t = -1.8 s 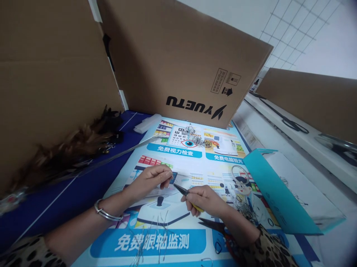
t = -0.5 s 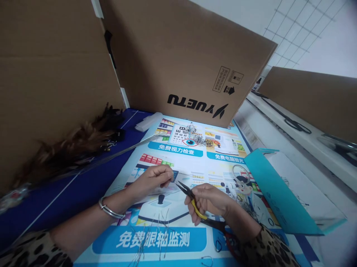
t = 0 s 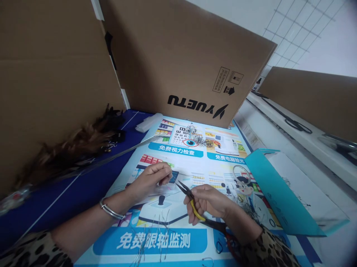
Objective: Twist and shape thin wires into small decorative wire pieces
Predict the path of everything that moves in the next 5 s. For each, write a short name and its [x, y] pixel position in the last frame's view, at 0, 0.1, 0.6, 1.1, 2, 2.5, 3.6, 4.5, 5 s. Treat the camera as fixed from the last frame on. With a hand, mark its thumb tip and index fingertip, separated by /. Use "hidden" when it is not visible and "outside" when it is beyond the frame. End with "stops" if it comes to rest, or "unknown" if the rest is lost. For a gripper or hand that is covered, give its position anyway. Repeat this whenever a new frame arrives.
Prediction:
yellow-handled needle-nose pliers: [192, 197] [191, 192] [194, 190] [194, 191] [192, 194] [192, 195] [193, 188] stops
left hand: [171, 169]/[169, 179] [171, 168]/[170, 178] [172, 167]/[171, 177] [173, 171]/[172, 179] [175, 175]/[172, 184] [175, 176]/[171, 185] [175, 175]/[172, 183] [178, 179]/[174, 188] [178, 181]/[175, 189]
right hand: [193, 190]/[186, 204] [192, 189]/[187, 199] [190, 195]/[188, 187] [190, 195]/[189, 189] [189, 199]/[187, 193] [189, 199]/[188, 195] [192, 192]/[192, 186] [192, 192]/[193, 188] [192, 193]/[194, 190]

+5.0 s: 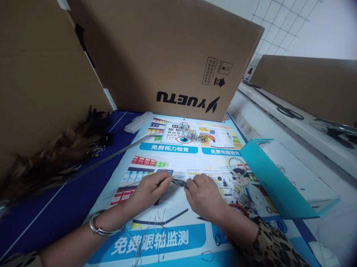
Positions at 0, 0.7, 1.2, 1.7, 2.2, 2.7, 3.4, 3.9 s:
left hand: [171, 179]/[168, 187] [170, 179]/[169, 185] [166, 171]/[165, 177] stops
right hand: [187, 190]/[189, 186] [187, 191]/[191, 189] [190, 187]/[195, 192] [188, 187]/[196, 194] [185, 189]/[193, 195] [186, 188]/[191, 193] [188, 188]/[189, 189] [187, 189]/[188, 189]

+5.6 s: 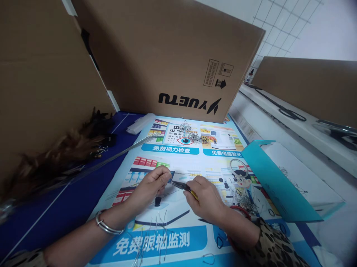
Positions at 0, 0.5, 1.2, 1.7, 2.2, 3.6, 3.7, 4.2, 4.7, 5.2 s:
yellow-handled needle-nose pliers: [188, 189] [187, 188] [183, 191] [184, 193] [186, 192] [196, 177] stops
thin silver wire piece: [170, 180] [171, 181] [171, 179] [170, 180] [172, 181] [180, 186] [180, 185] [180, 183] [178, 184] [180, 187]
left hand: [170, 174]/[169, 179] [172, 176]/[169, 182] [168, 171]/[166, 180] [171, 174]/[167, 181] [173, 177]/[169, 183] [177, 180]/[176, 190] [176, 178]/[177, 190] [174, 179]/[174, 190] [171, 176]/[165, 189] [177, 182]/[171, 194]
right hand: [187, 193]/[188, 190] [188, 193]/[189, 190] [183, 195]/[180, 199] [184, 196]/[189, 204] [188, 197]/[190, 195] [184, 191]/[183, 195] [186, 187]/[185, 193] [187, 186]/[187, 188] [187, 191]/[187, 193] [187, 188]/[186, 194]

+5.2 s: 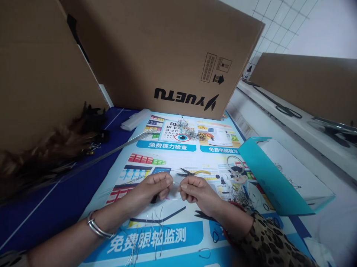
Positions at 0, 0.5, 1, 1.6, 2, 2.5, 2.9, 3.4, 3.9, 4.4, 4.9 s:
left hand: [173, 179]/[166, 190] [172, 181]/[168, 192] [177, 188]/[176, 197] [172, 177]/[174, 190] [173, 178]/[173, 189] [172, 178]/[171, 189] [172, 179]/[171, 190] [170, 177]/[170, 187] [171, 177]/[169, 188] [174, 180]/[173, 191] [173, 179]/[175, 188]
right hand: [183, 185]/[182, 191] [184, 187]/[183, 193] [180, 190]/[178, 196] [186, 180]/[183, 186] [185, 182]/[183, 189] [185, 184]/[184, 190] [184, 186]/[184, 193] [186, 180]/[184, 188] [184, 183]/[183, 190] [182, 184]/[183, 190] [188, 179]/[187, 184]

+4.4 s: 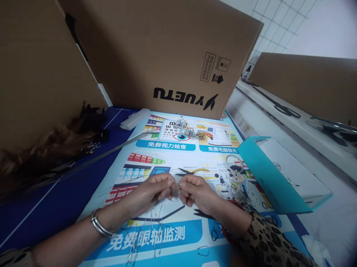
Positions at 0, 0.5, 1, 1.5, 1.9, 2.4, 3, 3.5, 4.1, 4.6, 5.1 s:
right hand: [181, 183]/[182, 189] [187, 178]/[186, 183] [185, 181]/[186, 187] [187, 179]/[187, 186] [183, 184]/[184, 191] [182, 188]/[185, 195] [182, 187]/[184, 194] [186, 182]/[187, 190] [184, 187]/[184, 193] [185, 184]/[186, 193] [182, 187]/[184, 197]

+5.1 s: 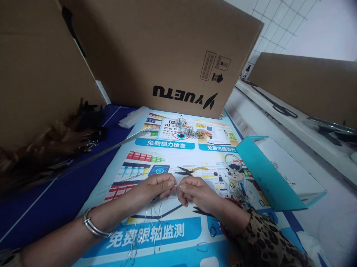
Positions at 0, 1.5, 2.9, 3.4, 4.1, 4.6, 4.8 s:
right hand: [182, 185]/[184, 194] [180, 183]/[180, 195] [182, 182]/[182, 190] [186, 177]/[183, 186] [185, 178]/[183, 185] [183, 183]/[182, 190] [182, 185]/[183, 192]

